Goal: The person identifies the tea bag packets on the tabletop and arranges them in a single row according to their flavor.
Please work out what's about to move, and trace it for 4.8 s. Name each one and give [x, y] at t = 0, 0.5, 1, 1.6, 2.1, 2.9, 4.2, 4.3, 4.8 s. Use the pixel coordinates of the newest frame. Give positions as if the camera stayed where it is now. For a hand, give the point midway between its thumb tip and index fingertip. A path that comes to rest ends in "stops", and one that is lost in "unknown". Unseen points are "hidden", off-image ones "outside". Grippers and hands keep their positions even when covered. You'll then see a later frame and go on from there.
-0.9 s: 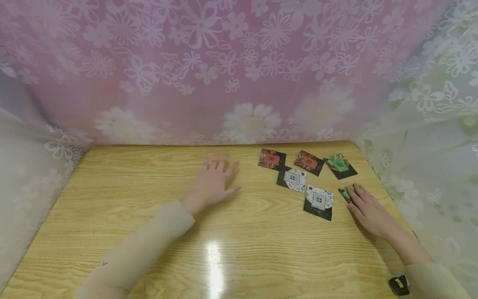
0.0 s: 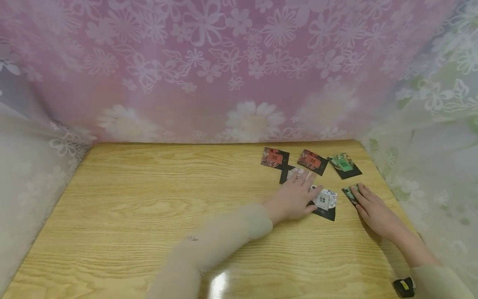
white and black tea packet: [323, 203] [324, 204] [315, 210] [278, 210] [227, 195] [168, 179] [146, 176] stops
left hand: [325, 196] [330, 207] [320, 210] [283, 210] [232, 197] [176, 181] [178, 172] [187, 171] [234, 166]

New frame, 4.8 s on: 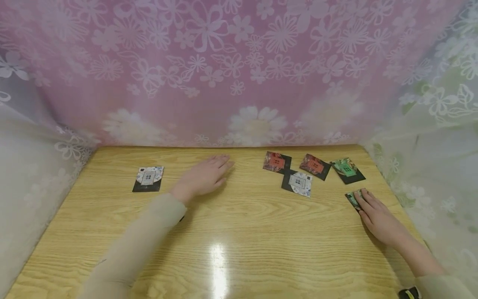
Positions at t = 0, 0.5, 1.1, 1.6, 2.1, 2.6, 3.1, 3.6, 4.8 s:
white and black tea packet: [297, 183] [297, 183] [297, 183] [295, 186] [275, 193] [248, 188] [218, 177] [204, 176] [197, 179]
left hand: [236, 170] [275, 175] [305, 179] [304, 187] [286, 193] [258, 189] [229, 179] [214, 176] [212, 175]

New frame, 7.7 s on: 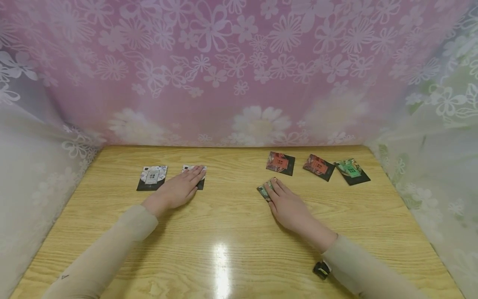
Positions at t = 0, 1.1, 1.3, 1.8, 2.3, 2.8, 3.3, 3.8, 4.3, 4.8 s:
green and black tea packet: [273, 192] [236, 180] stops
right hand: [271, 192] [236, 174] [240, 172] [236, 180] [234, 179] unknown

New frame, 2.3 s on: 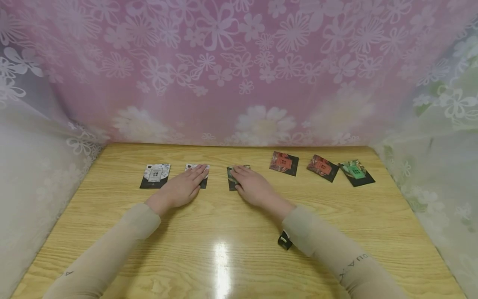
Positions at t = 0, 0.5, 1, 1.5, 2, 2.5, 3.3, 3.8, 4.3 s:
green and black tea packet: [357, 173] [357, 173] [357, 173] [357, 173] [357, 173] [357, 173] [356, 173] [360, 185] [345, 203]

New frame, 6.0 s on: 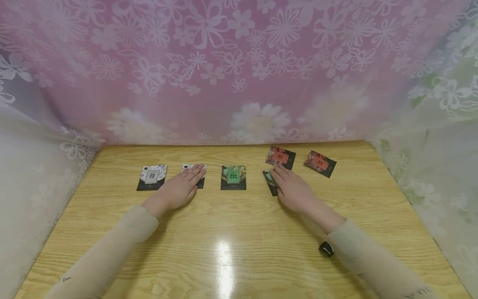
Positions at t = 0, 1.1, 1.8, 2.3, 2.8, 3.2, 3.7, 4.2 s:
red and black tea packet: [280, 158] [280, 158] [280, 158] [280, 158] [280, 158] [280, 158] [290, 160] [299, 170]
right hand: [279, 179] [267, 181] [271, 177] [295, 166] [296, 163] [287, 159] [295, 161] [307, 171]

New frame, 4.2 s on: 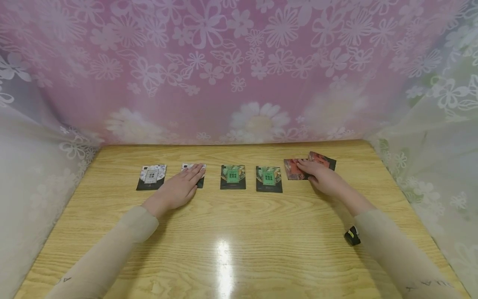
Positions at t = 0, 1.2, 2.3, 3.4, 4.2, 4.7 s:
red and black tea packet: [298, 169] [306, 182] [303, 182] [305, 183] [303, 185] [305, 189]
right hand: [307, 170] [308, 180] [303, 187] [306, 189] [304, 189] [308, 186]

